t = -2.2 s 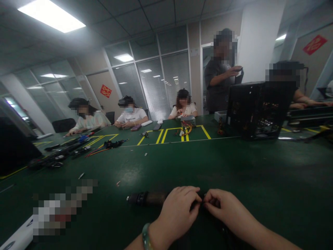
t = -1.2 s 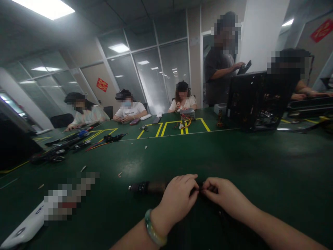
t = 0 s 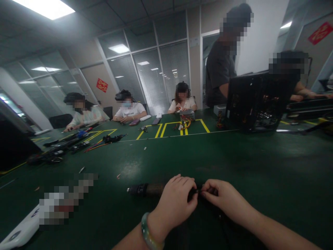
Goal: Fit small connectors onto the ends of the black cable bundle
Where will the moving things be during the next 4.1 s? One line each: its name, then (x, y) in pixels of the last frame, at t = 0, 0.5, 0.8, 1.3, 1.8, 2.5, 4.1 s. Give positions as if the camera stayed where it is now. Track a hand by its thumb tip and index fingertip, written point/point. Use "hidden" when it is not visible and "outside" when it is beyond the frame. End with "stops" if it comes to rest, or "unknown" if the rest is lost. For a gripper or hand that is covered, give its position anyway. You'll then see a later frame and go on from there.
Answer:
left hand: (196, 196)/(198, 191) (196, 196)/(199, 193) (195, 195)/(197, 193) (195, 195)/(199, 193) (196, 195)/(197, 193) (197, 193)/(196, 192) (210, 217)/(209, 187)

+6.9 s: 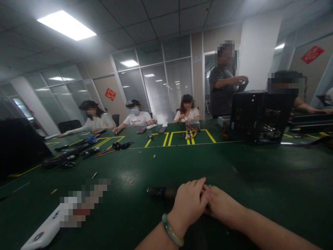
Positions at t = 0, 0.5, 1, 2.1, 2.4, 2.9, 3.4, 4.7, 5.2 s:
small gold connector: hidden (223, 231) (223, 231) (211, 195) (214, 200) stops
left hand: (210, 193)/(207, 180) (216, 206)/(209, 197) (213, 204)/(210, 199) (208, 200)/(207, 197) (209, 200)/(209, 198) (209, 201)/(209, 196) (209, 203)/(211, 201) (209, 203)/(210, 198) (215, 208)/(210, 201)
right hand: (202, 212)/(193, 198) (231, 217)/(238, 219) (233, 232)/(233, 233) (215, 198)/(217, 203) (220, 203)/(218, 205) (219, 199)/(219, 202) (216, 201)/(215, 205) (216, 201)/(217, 206) (217, 202)/(217, 207)

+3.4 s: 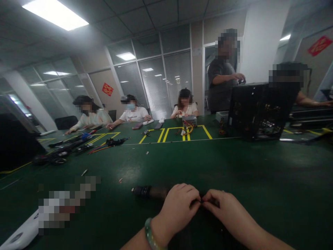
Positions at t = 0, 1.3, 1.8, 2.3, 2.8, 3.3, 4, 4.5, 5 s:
left hand: (199, 204)/(201, 202) (199, 204)/(199, 199) (204, 209)/(200, 202) (204, 209)/(199, 200) (200, 205)/(201, 201) stops

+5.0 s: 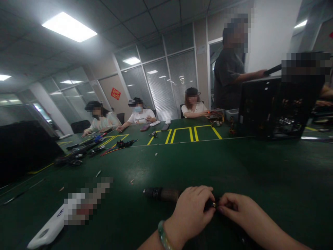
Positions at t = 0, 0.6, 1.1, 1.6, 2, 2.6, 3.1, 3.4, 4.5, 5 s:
left hand: (214, 211)/(214, 204) (212, 210)/(213, 204) (214, 210)/(216, 205) (215, 212)/(213, 203) (214, 211)/(215, 207) (213, 208)/(215, 207) (211, 208)/(213, 206) (217, 216)/(220, 198) unknown
right hand: (221, 207)/(222, 213) (220, 207)/(221, 213) (220, 207)/(221, 213) (220, 207)/(221, 213) (221, 207)/(221, 213) (219, 206)/(220, 212) (220, 204)/(220, 210) (230, 201)/(232, 207) unknown

